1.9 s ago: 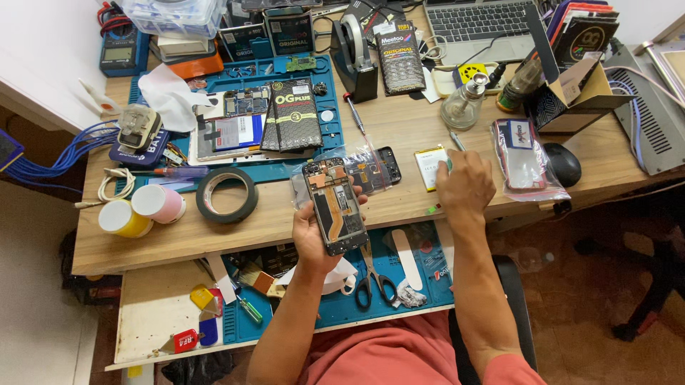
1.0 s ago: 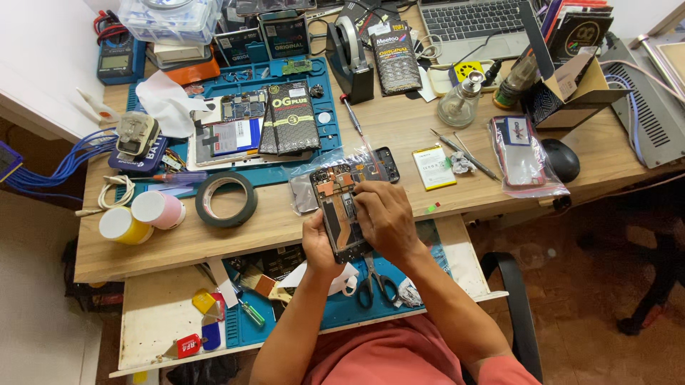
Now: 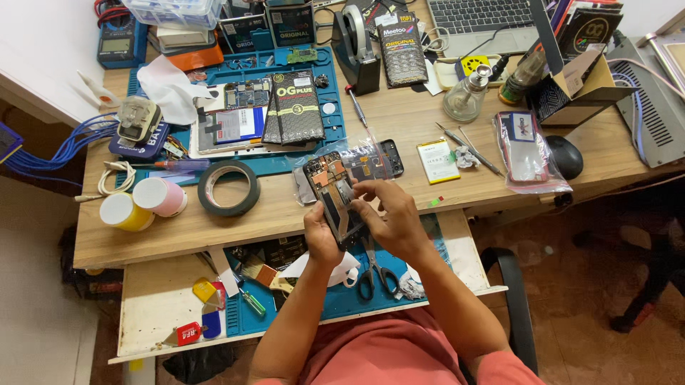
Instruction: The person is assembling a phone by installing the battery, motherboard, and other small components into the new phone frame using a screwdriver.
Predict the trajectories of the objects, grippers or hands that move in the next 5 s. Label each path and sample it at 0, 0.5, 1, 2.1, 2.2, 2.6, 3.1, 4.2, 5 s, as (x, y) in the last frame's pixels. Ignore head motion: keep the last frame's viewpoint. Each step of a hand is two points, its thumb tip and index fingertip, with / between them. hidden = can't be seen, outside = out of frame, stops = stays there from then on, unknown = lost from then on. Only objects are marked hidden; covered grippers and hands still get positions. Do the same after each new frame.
left hand: (318, 203)/(347, 188) (319, 210)/(340, 196) (324, 208)/(342, 193) (330, 226)/(329, 185) (331, 227)/(332, 184) (338, 225)/(334, 179) (303, 217)/(330, 182) (310, 209)/(339, 180) (314, 206)/(341, 181)
right hand: (356, 204)/(354, 192) (356, 213)/(351, 188) (357, 213)/(353, 177) (358, 222)/(350, 198) (359, 224)/(353, 201) (361, 227)/(355, 203) (350, 220)/(349, 195) (349, 216)/(346, 209) (358, 213)/(351, 209)

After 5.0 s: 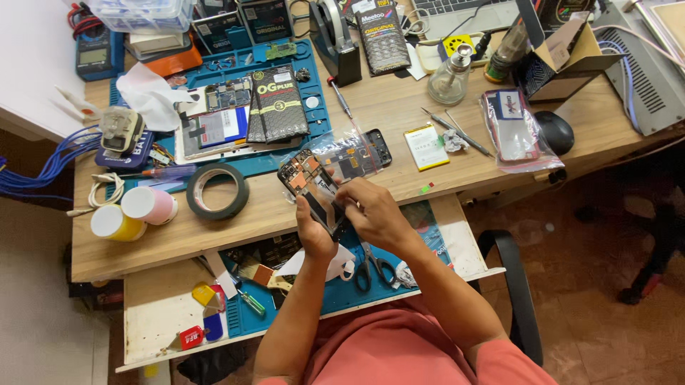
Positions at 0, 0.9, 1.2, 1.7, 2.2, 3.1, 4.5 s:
black phone frame with copper patches: (314, 192) (309, 195) (313, 195) (305, 190) (324, 188) (341, 191) (320, 192)
left hand: (299, 204)/(326, 175) (308, 218)/(315, 183) (315, 220)/(319, 182) (287, 212)/(316, 180) (330, 205)/(332, 207) (353, 201)/(353, 213) (297, 199)/(326, 173)
right hand: (344, 207)/(337, 203) (336, 210)/(339, 214) (339, 212)/(341, 215) (327, 221)/(325, 216) (352, 190)/(345, 187) (349, 189)/(345, 184) (336, 238)/(359, 185)

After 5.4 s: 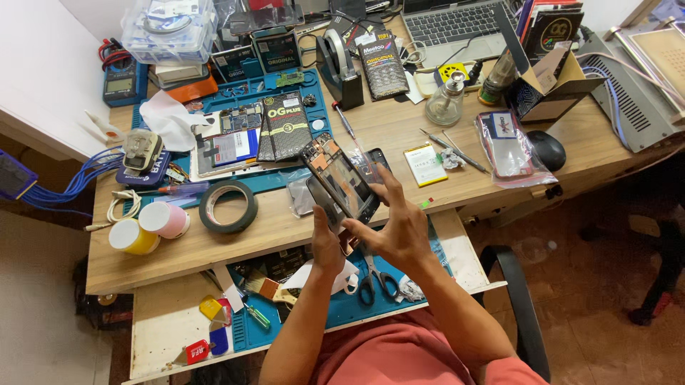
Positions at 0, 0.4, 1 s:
black phone frame with copper patches: (340, 180) (388, 135) (395, 144)
phone display panel with flex cable: (324, 203) (333, 209) (340, 207)
left hand: (316, 219)/(336, 200) (307, 207)/(342, 188) (353, 221)/(330, 195)
right hand: (347, 228)/(381, 169) (385, 183)/(432, 131) (392, 173)/(417, 131)

